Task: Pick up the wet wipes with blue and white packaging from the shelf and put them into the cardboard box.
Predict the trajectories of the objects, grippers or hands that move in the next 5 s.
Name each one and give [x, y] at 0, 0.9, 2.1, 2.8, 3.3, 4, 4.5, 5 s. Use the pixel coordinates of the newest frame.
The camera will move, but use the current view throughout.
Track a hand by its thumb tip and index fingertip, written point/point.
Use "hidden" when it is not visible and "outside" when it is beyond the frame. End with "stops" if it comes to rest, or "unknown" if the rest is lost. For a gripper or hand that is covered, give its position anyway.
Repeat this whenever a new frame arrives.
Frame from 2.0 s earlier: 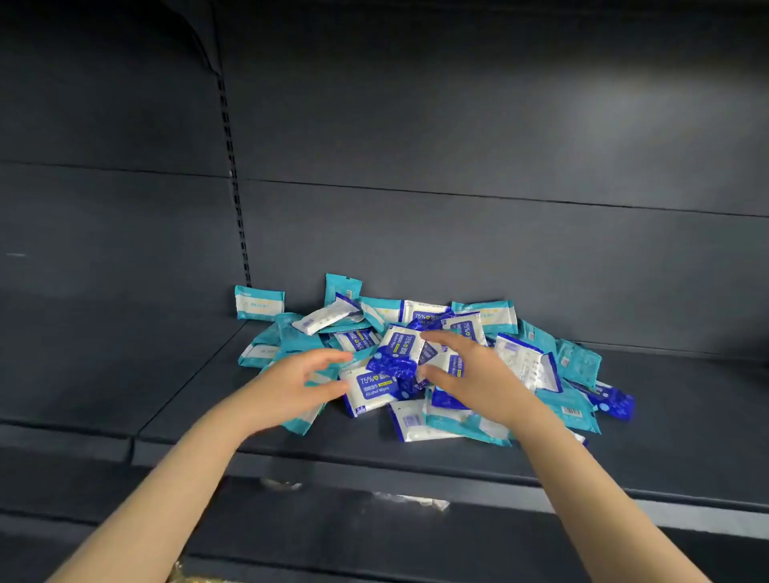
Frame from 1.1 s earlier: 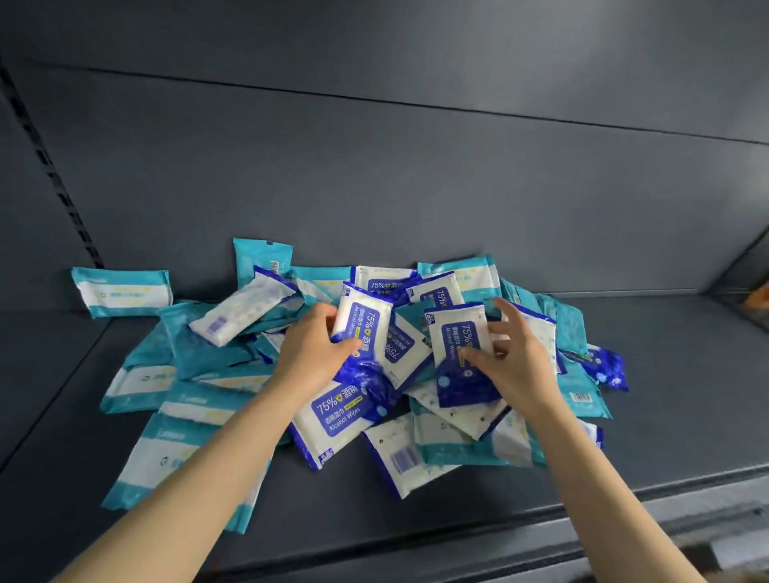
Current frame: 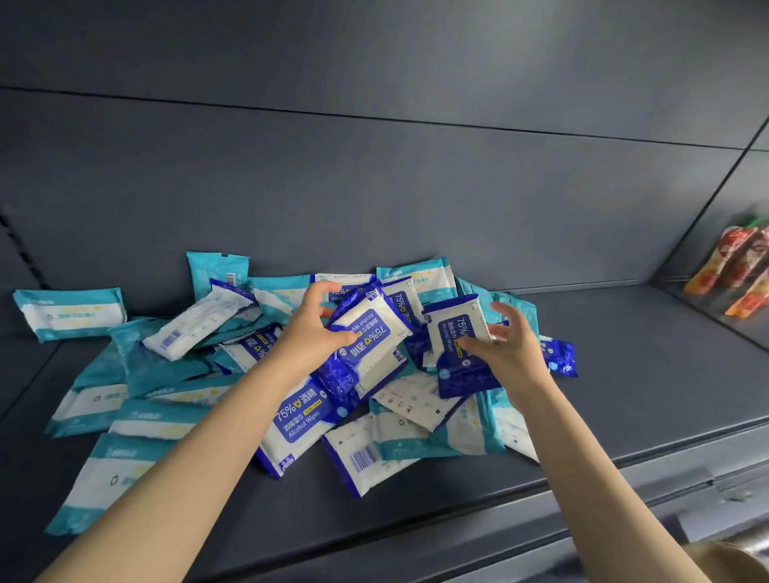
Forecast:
blue and white alcohol wipe packs: [362, 339] outside outside outside stops
blue and white alcohol wipe packs: [461, 346] outside outside outside stops
bunch of blue-white and teal wipe packs: [298, 417] hidden hidden hidden hidden [304, 409] [303, 349] [394, 375]
teal wipe pack bunched with a blue-white pack: hidden hidden hidden hidden [424, 364] [381, 342] [412, 297] [473, 327]
left hand: [355, 329]/[342, 296] [758, 403]/[761, 383] outside outside [434, 403]/[422, 354] [318, 398]/[270, 353] [306, 343]/[285, 334] [403, 371]/[393, 361]
right hand: [460, 334]/[482, 311] outside outside outside [580, 379]/[569, 338] [374, 345]/[412, 290] [410, 300]/[407, 285] [468, 325]/[465, 321]

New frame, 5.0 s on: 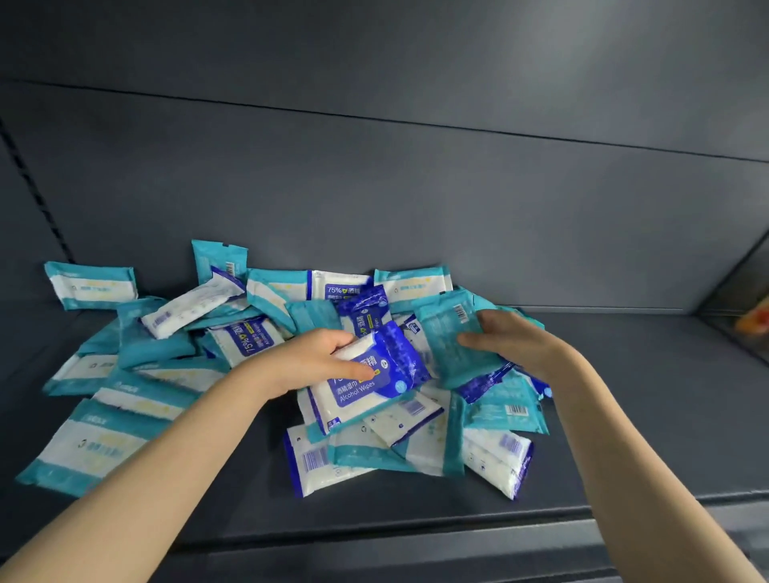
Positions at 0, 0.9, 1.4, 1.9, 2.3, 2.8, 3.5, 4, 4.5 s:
bunch of blue-white and teal wipe packs: [365, 379] [366, 389] [420, 370] outside outside outside outside outside hidden
teal wipe pack bunched with a blue-white pack: [457, 339] [529, 359] [593, 402] outside outside outside outside outside hidden
left hand: [373, 375]/[368, 365] [393, 388]/[397, 355] [421, 346]/[410, 307] outside/[765, 437] outside outside outside outside [507, 560]/[507, 495]
right hand: [455, 337]/[457, 333] [534, 358]/[537, 352] [587, 389]/[577, 374] outside outside outside outside outside [686, 579]/[674, 511]

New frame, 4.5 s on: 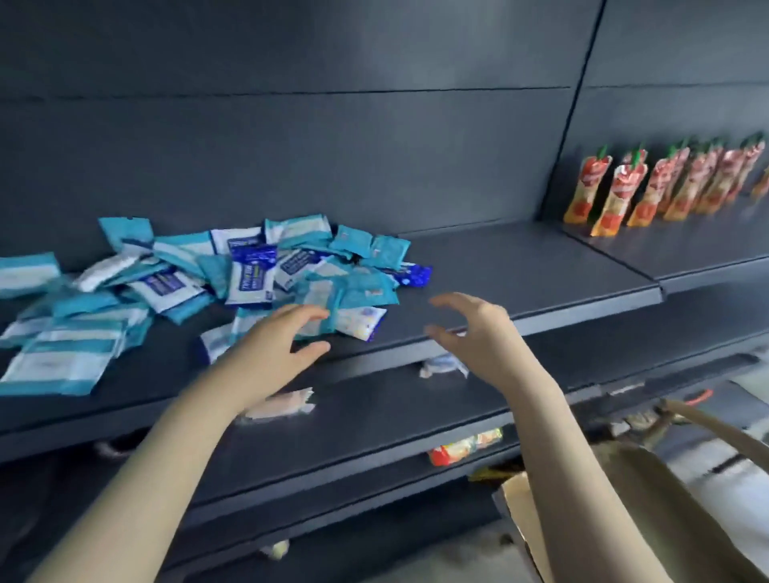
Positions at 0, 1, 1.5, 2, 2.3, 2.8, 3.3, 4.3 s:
blue and white alcohol wipe packs: [251, 274] [230, 294] [180, 290] [174, 291] [195, 270] [220, 269] [283, 231] outside
bunch of teal and white wipe packs: [54, 367] [54, 367] [72, 361] [4, 283] [83, 271] [93, 279] [142, 232] [655, 551]
left hand: [326, 344]/[329, 314] [102, 334]/[69, 315] [87, 359]/[110, 306] [26, 275]/[35, 273] [106, 257]/[110, 261] [116, 274]/[95, 265] [171, 218]/[154, 214] [672, 539]/[647, 530]
right hand: [427, 328]/[428, 300] [222, 294]/[239, 274] [171, 291]/[191, 275] [167, 289]/[188, 270] [189, 269]/[204, 265] [206, 265]/[241, 257] [279, 227]/[288, 232] outside

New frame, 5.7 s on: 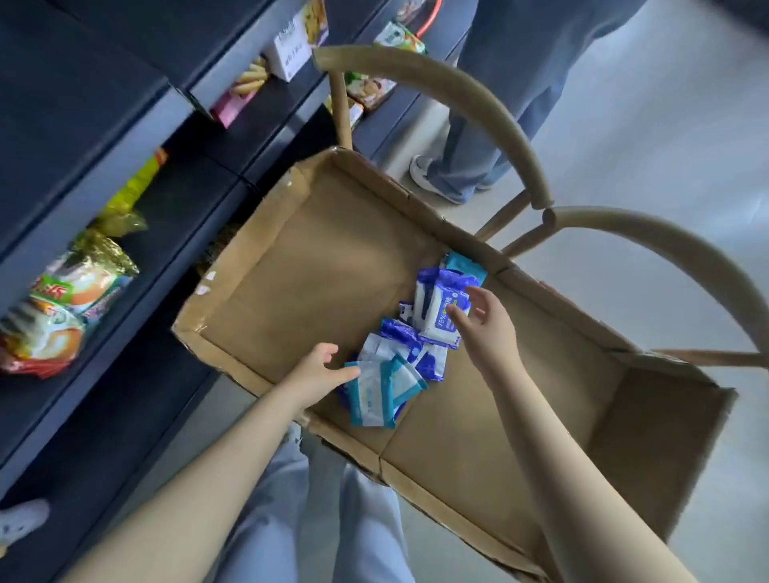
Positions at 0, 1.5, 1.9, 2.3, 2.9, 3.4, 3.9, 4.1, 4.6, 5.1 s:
teal wipe pack bunched with a white-blue pack: hidden hidden hidden hidden hidden hidden [334, 392] [377, 373] [386, 347] [376, 333]
bunch of teal and white wipe packs: hidden hidden hidden hidden hidden hidden [585, 362] [531, 331] [446, 282] [398, 274]

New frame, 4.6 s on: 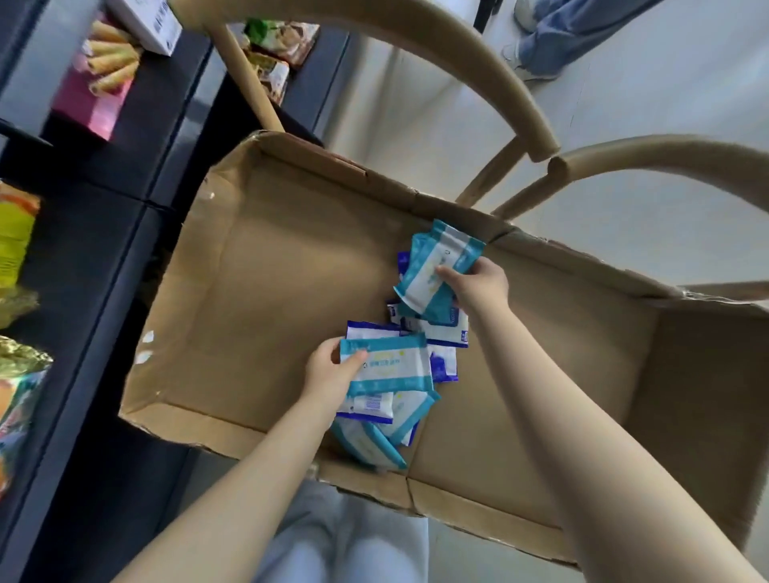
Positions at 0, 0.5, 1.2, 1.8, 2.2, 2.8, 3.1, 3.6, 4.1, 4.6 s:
teal wipe pack bunched with a white-blue pack: [384, 365] [296, 326] stops
bunch of teal and white wipe packs: [437, 269] [372, 266] stops
left hand: [364, 347]/[352, 340] [339, 365]/[316, 334] unknown
right hand: [440, 262]/[452, 258] [444, 281]/[464, 258] unknown

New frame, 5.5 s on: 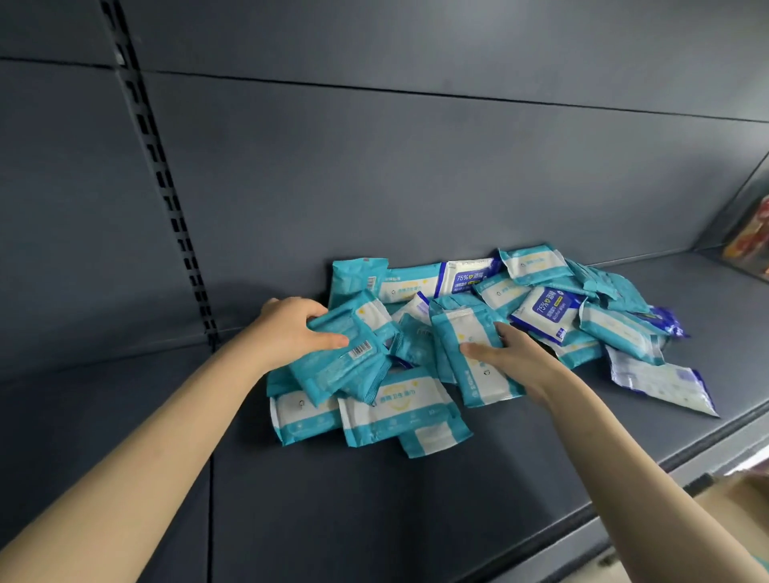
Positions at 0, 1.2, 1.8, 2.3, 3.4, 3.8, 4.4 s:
bunch of teal wipe packs: [338, 355] outside outside outside outside outside hidden
bunch of teal and white wipe packs: [476, 352] outside outside outside outside hidden hidden
left hand: [351, 339]/[336, 329] outside outside outside outside outside [577, 321]/[556, 293]
right hand: [457, 346]/[467, 335] outside outside outside outside outside [641, 283]/[619, 256]

